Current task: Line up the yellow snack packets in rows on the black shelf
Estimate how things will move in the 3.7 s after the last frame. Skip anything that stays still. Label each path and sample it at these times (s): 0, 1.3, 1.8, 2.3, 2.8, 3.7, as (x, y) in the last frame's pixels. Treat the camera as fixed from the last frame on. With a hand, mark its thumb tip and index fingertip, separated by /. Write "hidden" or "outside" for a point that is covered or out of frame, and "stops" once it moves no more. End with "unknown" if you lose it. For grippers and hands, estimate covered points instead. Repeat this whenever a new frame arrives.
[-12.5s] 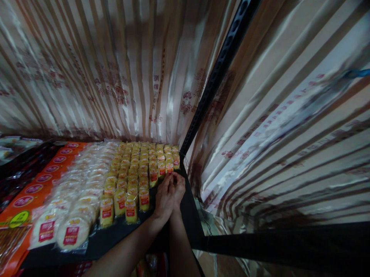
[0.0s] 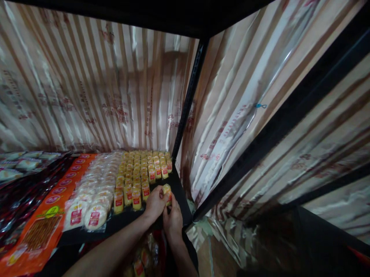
yellow snack packet with red label: (167, 193) (171, 169) stops
left hand: (167, 194)/(167, 194) (165, 177)/(168, 172) (164, 180)/(168, 174) (166, 183)/(169, 175) (167, 180)/(169, 174) (168, 186)/(171, 181)
right hand: (167, 206)/(170, 194) (173, 174)/(175, 169) (172, 173)/(173, 171) (171, 173)/(174, 167) (170, 173)/(173, 167) (175, 180)/(177, 174)

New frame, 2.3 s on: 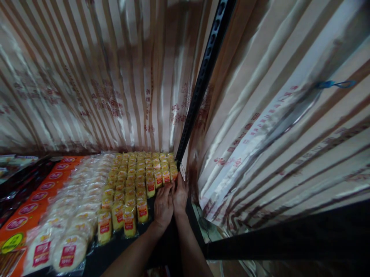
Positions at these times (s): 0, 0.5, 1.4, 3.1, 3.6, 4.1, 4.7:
yellow snack packet with red label: hidden hidden hidden hidden hidden outside (160, 234)
left hand: (168, 196)/(172, 184) (169, 193)/(172, 182) (171, 202)/(174, 193) unknown
right hand: (174, 182)/(178, 173) (173, 181)/(177, 173) (179, 192)/(181, 182) unknown

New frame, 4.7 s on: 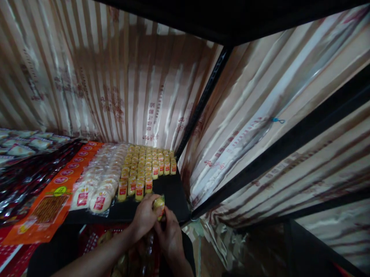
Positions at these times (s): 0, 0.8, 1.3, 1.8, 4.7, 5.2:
yellow snack packet with red label: (159, 205) (165, 173) (162, 172) stops
left hand: (158, 207)/(161, 198) (165, 182)/(166, 174) unknown
right hand: (157, 219)/(161, 206) (165, 181)/(168, 172) unknown

